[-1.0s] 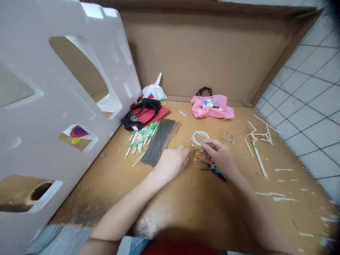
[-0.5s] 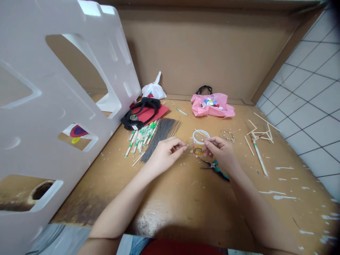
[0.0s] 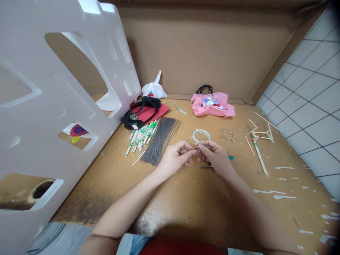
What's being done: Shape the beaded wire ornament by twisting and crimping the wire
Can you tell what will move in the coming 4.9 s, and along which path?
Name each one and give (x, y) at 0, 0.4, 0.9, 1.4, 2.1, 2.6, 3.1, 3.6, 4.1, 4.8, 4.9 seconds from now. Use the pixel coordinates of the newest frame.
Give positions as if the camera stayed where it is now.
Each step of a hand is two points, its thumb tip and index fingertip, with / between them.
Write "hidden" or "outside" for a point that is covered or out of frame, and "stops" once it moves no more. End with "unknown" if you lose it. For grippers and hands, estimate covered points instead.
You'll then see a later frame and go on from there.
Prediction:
left hand: (198, 152)/(193, 153) (192, 154)/(200, 148) (192, 154)/(194, 153) (188, 141)/(186, 146) (192, 151)/(192, 156) (192, 153)/(198, 149) (191, 150)/(196, 151) (191, 151)/(196, 151) (190, 152)/(194, 153) (187, 153)/(188, 156) (188, 153)/(188, 155)
right hand: (197, 145)/(198, 148) (199, 144)/(198, 147) (199, 144)/(200, 147) (201, 144)/(201, 147) (201, 147)/(201, 149) (200, 151)/(201, 151) (198, 151)/(198, 150) stops

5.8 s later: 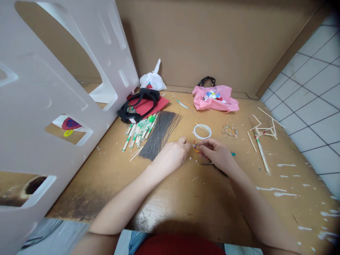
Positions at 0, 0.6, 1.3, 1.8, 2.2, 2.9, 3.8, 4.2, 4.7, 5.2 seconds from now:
left hand: (185, 149)/(184, 152) (189, 148)/(189, 149) (191, 144)/(194, 145) (192, 143)/(194, 144) (188, 142)/(189, 145) (191, 147)/(194, 149) (192, 145)/(192, 148) (192, 144)/(194, 146) (194, 147)/(197, 147) (194, 149)/(196, 150)
right hand: (198, 147)/(198, 148) (197, 148)/(198, 148) (205, 143)/(203, 141) (205, 142)/(206, 143) (204, 141)/(206, 142) (204, 142)/(206, 143) (201, 146)/(200, 145) (203, 147)/(205, 146) (203, 147)/(204, 148) (201, 149)/(203, 149)

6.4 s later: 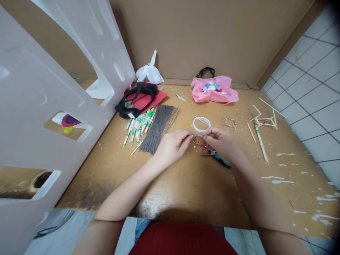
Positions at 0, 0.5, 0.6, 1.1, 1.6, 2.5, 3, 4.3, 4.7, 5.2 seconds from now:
thin wire ornament with clear beads: (199, 140) (198, 141) (197, 141) (197, 141) (198, 142) (195, 144) (193, 143) (196, 142) (196, 142) (192, 142)
left hand: (192, 137)/(195, 138) (192, 141)/(195, 144) (191, 141)/(192, 146) (193, 143)/(191, 145) (191, 144)/(192, 146) (194, 144)/(191, 149) (192, 137)/(191, 134) (185, 139)/(190, 141) (191, 139)/(188, 136) (189, 135)/(185, 132)
right hand: (201, 138)/(203, 139) (199, 141)/(201, 141) (198, 142)/(201, 141) (197, 142)/(199, 143) (196, 143)/(197, 145) (197, 143)/(197, 144) (197, 141)/(198, 143) (198, 138)/(202, 142) (201, 139)/(201, 142) (199, 143)/(197, 142)

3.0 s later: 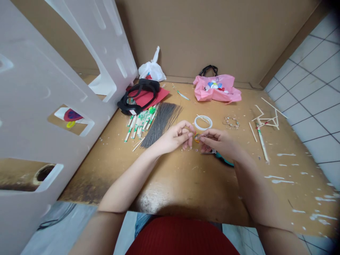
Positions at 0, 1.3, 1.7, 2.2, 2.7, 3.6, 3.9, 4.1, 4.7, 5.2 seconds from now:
thin wire ornament with clear beads: (196, 141) (198, 139) (199, 140) (194, 140) (194, 139) (193, 134) (190, 139) (188, 141) stops
left hand: (195, 134)/(194, 132) (188, 137)/(193, 139) (194, 136)/(191, 134) (193, 132)/(188, 130) (190, 128)/(190, 127) (188, 124)/(190, 126) (192, 129)/(192, 126) (190, 128)/(191, 131) (189, 128)/(188, 131) (188, 126)/(187, 130)
right hand: (199, 139)/(200, 141) (201, 136)/(204, 140) (204, 137)/(204, 140) (201, 140)/(200, 140) (204, 136)/(204, 138) (206, 129)/(205, 131) (200, 135)/(199, 137) (197, 137)/(195, 138) (198, 138)/(194, 136) (198, 138)/(193, 135)

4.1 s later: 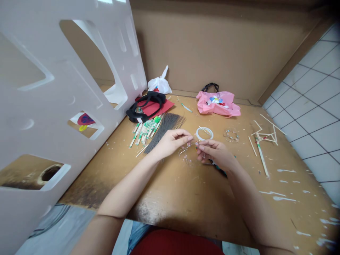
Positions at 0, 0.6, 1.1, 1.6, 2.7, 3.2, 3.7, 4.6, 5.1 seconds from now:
thin wire ornament with clear beads: (191, 150) (190, 151) (188, 151) (189, 150) (188, 147) (188, 148) (187, 148) (181, 154) (181, 154)
left hand: (193, 138)/(193, 141) (192, 137)/(190, 141) (191, 136)/(189, 140) (191, 135)/(189, 139) (188, 132)/(185, 135) (188, 132)/(186, 135) (188, 132)/(186, 136) (189, 138)/(188, 141) (188, 138)/(187, 142)
right hand: (199, 147)/(197, 148) (199, 148)/(196, 145) (199, 148)/(195, 145) (199, 149)/(195, 143) (200, 148)/(197, 137) (199, 149)/(196, 139) (199, 150)/(196, 140) (193, 161)/(190, 157) (193, 161)/(190, 157)

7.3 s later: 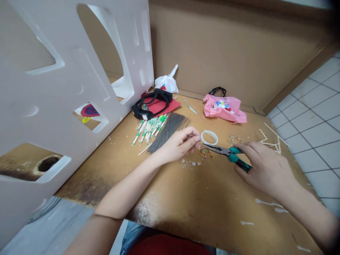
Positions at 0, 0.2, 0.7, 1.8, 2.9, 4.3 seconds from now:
thin wire ornament with clear beads: (192, 154) (194, 153) (194, 153) (192, 157) (192, 161) (196, 156)
left hand: (202, 138)/(198, 143) (202, 139)/(199, 143) (202, 145)/(202, 140) (202, 145)/(197, 144) (202, 148)/(198, 146) (202, 143)/(196, 142)
right hand: (237, 162)/(234, 150) (238, 163)/(234, 153) (240, 158)/(239, 150) (238, 159)/(240, 149) (245, 156)/(242, 151) (238, 160)/(240, 151)

